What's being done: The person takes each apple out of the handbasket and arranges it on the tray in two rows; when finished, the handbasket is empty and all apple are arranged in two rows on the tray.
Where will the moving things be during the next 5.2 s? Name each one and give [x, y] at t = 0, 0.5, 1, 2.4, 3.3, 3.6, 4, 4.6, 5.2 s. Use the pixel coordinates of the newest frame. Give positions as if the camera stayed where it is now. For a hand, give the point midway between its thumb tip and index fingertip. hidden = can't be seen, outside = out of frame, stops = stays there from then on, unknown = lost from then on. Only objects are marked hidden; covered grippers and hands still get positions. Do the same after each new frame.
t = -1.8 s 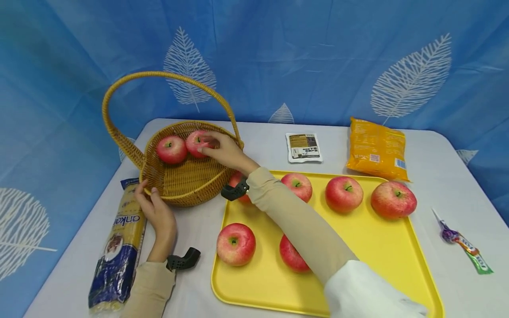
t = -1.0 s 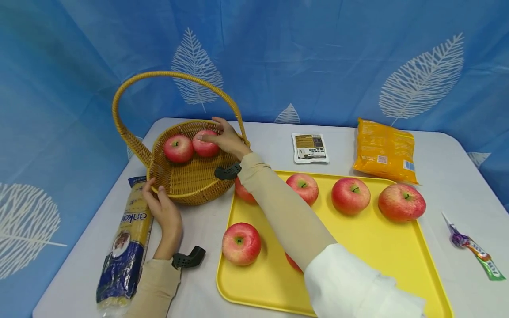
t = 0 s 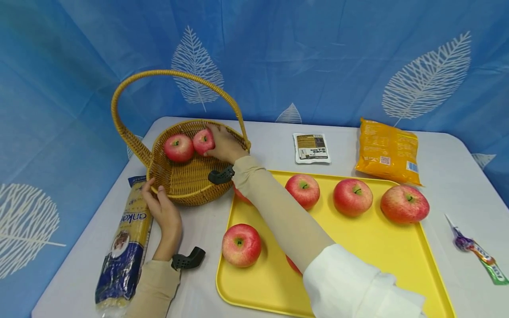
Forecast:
red apple: [204, 142] [204, 144] [206, 147] [212, 147] [214, 152] [217, 155] [228, 158] [286, 184] [356, 240]
right hand: [206, 138] [203, 137] [201, 140] [204, 142] [206, 144] [210, 147] [222, 149] [278, 179] [349, 235]

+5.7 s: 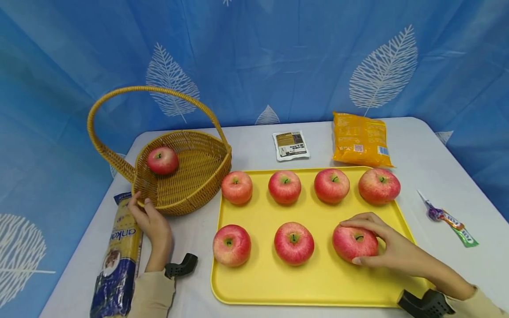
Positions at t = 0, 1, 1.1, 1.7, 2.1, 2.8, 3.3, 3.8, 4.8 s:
right hand: [349, 243] [351, 235] [351, 236] [351, 235] [357, 225] [332, 207] [285, 204] [234, 199] [168, 182]

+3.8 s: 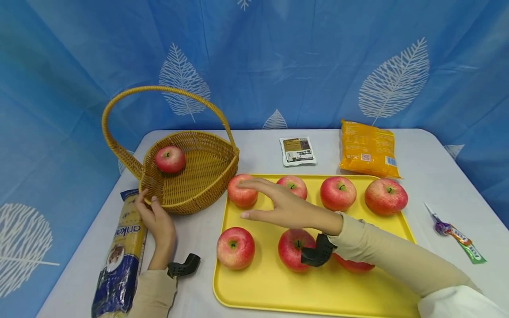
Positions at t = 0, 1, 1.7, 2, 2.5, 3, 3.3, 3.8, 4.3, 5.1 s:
red apple: [170, 160] [170, 160] [170, 160] [169, 159] [169, 159] [169, 160] [168, 160] [168, 160] [167, 159] [167, 171]
right hand: [241, 201] [176, 181] [167, 163] [169, 160] [164, 159] [169, 149] [168, 148] [162, 147] [163, 155] [162, 160]

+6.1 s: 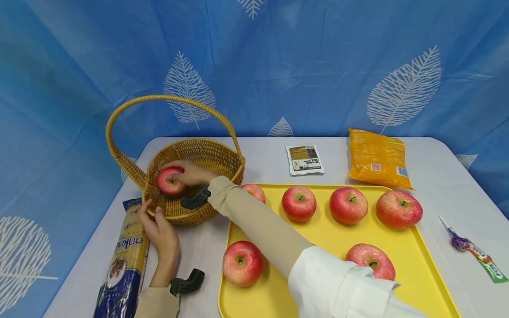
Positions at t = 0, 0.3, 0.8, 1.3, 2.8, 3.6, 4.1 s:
red apple: [172, 180] [172, 182] [166, 179] [167, 178] [320, 210] [420, 255] [421, 271]
right hand: [165, 173] [165, 173] [162, 169] [162, 169] [321, 203] [432, 245] [431, 259]

